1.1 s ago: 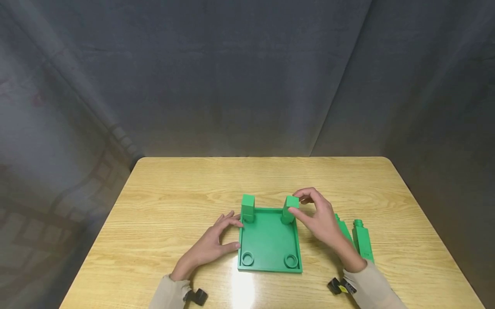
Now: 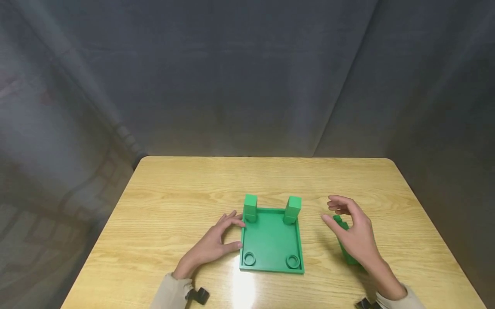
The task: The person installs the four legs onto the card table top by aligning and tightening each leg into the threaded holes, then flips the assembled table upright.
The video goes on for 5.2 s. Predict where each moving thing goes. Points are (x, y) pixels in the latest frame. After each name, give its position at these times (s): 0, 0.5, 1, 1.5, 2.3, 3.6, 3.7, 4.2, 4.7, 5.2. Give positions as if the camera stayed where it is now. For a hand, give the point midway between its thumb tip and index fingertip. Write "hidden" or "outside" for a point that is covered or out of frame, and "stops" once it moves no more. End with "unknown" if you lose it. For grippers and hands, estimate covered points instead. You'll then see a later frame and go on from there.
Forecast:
green table leg: (345, 240) (345, 240) (345, 240) (348, 240) (342, 237) (344, 236) (346, 237) (342, 238) (319, 241) (281, 248)
right hand: (331, 209) (355, 227) (358, 245) (356, 252) (353, 256) (363, 248) (362, 246) (358, 237) (326, 235) (284, 244)

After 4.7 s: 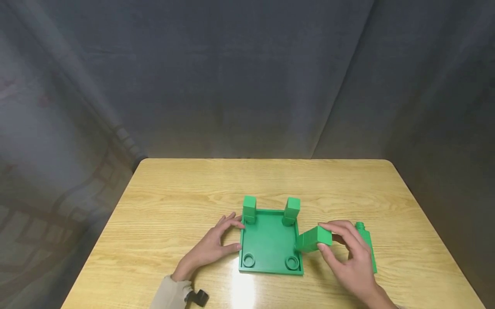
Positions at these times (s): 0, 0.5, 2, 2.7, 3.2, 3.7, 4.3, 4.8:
green table leg: (313, 239) (277, 248) (248, 253) stops
right hand: (324, 236) (283, 245) (244, 253) (251, 251) stops

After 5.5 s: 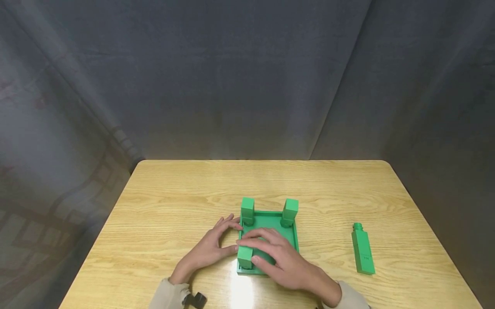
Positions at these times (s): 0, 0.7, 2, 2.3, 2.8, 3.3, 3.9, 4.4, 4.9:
right hand: (247, 253) (246, 253) (243, 256) (244, 256) (258, 249) (309, 239) (357, 241) (366, 247) (373, 250)

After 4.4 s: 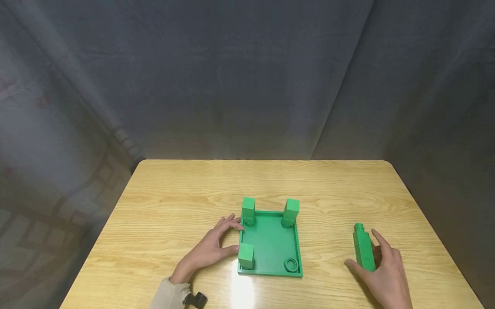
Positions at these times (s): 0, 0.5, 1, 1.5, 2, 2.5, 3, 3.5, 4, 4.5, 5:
green table leg: (364, 249) (364, 249) (365, 246) (365, 243) (360, 245) (343, 241) (311, 253) (300, 259) (293, 260) stops
right hand: (367, 248) (374, 251) (381, 248) (385, 249) (379, 246) (352, 236) (318, 247) (304, 254) (296, 259) (303, 254) (305, 260)

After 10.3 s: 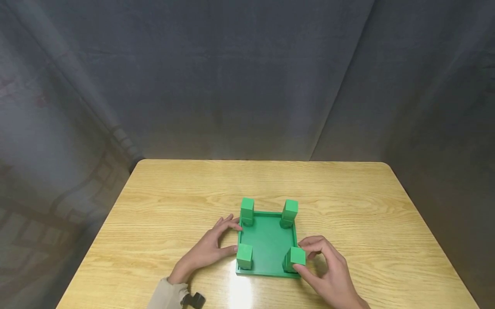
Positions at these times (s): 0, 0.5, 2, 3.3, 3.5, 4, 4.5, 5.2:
green square table top: (268, 245) (268, 245) (269, 244) (275, 239) (277, 240) (279, 245) (283, 254) (283, 243)
green table leg: (289, 214) (289, 214) (289, 214) (299, 202) (301, 202) (303, 202) (304, 204) (307, 199)
green table leg: (244, 256) (244, 256) (244, 256) (247, 250) (248, 252) (247, 248) (251, 230) (253, 198)
green table leg: (295, 259) (295, 259) (295, 259) (307, 254) (310, 256) (314, 251) (317, 236) (307, 200)
right hand: (301, 261) (312, 244) (296, 258) (307, 261) (315, 252) (321, 253) (322, 256) (332, 247)

